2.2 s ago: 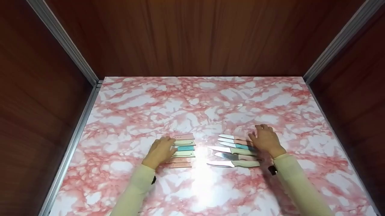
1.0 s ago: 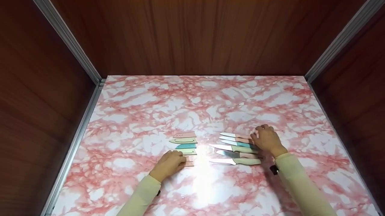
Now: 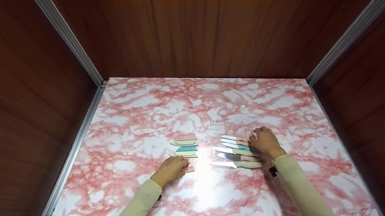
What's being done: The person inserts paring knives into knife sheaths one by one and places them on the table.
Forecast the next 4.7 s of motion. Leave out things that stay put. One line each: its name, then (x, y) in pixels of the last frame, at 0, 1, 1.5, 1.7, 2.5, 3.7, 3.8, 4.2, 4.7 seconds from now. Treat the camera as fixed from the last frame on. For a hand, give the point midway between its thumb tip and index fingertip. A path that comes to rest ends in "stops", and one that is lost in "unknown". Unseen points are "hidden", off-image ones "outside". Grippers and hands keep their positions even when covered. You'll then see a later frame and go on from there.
peach-handled paring knife: (237, 138) (237, 138) (237, 138) (237, 138) (240, 134) (228, 136) (227, 136) stops
peach knife sheath: (187, 170) (187, 142) (186, 133) (187, 133) (190, 132) (198, 136) (199, 136) stops
left hand: (189, 167) (191, 142) (189, 133) (190, 133) (196, 132) (201, 138) stops
right hand: (255, 132) (250, 137) (249, 137) (249, 138) (250, 132) (237, 138) stops

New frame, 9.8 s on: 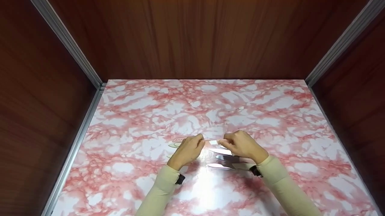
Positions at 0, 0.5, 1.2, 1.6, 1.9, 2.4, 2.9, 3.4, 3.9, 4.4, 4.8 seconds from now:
peach-handled paring knife: (218, 142) (218, 143) (217, 143) (216, 143) (215, 143) (217, 141) (226, 130) (235, 122) (237, 117) (233, 116) (228, 115)
peach knife sheath: (204, 143) (205, 143) (207, 143) (208, 143) (208, 143) (207, 141) (215, 128) (226, 117) (230, 111) (227, 109) (225, 107)
left hand: (206, 141) (207, 141) (209, 142) (209, 141) (209, 141) (204, 140) (196, 141) (187, 146) (181, 150) stops
right hand: (227, 142) (227, 143) (226, 143) (225, 143) (224, 143) (224, 141) (233, 132) (242, 123) (242, 120) (238, 118) (232, 118)

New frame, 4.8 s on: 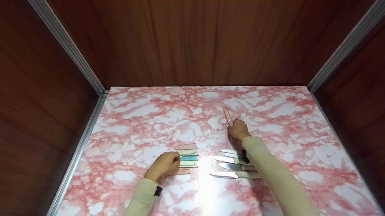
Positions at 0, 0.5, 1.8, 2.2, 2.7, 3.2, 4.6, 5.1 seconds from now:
peach knife sheath: (180, 172) (180, 172) (180, 172) (180, 172) (180, 172) (186, 174) (190, 151) (190, 151)
left hand: (181, 160) (182, 160) (185, 171) (184, 170) (184, 170) (187, 169) (193, 150) (194, 150)
right hand: (234, 125) (231, 124) (248, 143) (251, 144) (251, 145) (250, 146) (248, 149) (243, 145)

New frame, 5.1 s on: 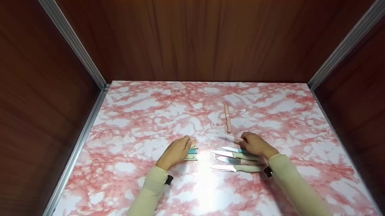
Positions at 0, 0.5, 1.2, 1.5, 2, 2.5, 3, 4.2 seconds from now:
peach-handled paring knife: (235, 140) (233, 138) (229, 139) (228, 140) (227, 141) (226, 144) stops
peach knife sheath: (190, 141) (195, 142) (198, 142) (200, 142) (201, 142) (202, 145) (203, 145) (206, 145)
left hand: (193, 143) (198, 143) (201, 142) (202, 142) (203, 143) (206, 144) (206, 144) (209, 144)
right hand: (242, 140) (241, 138) (235, 139) (233, 140) (232, 140) (232, 145) stops

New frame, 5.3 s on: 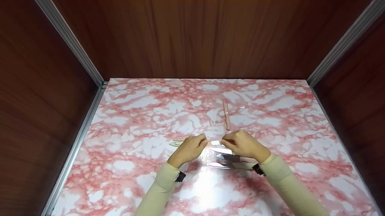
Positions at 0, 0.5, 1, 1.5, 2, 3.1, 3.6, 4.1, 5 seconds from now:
peach-handled paring knife: (221, 142) (220, 143) (219, 143) (217, 143) (217, 143) (231, 126) (242, 116) (245, 114) (239, 114)
peach knife sheath: (206, 143) (208, 143) (208, 144) (209, 144) (210, 143) (219, 125) (232, 112) (239, 107) (236, 107)
left hand: (209, 141) (210, 142) (211, 141) (212, 142) (212, 142) (194, 140) (185, 143) (182, 144) (180, 144)
right hand: (226, 142) (226, 143) (224, 143) (224, 143) (223, 143) (236, 126) (247, 117) (251, 115) (243, 118)

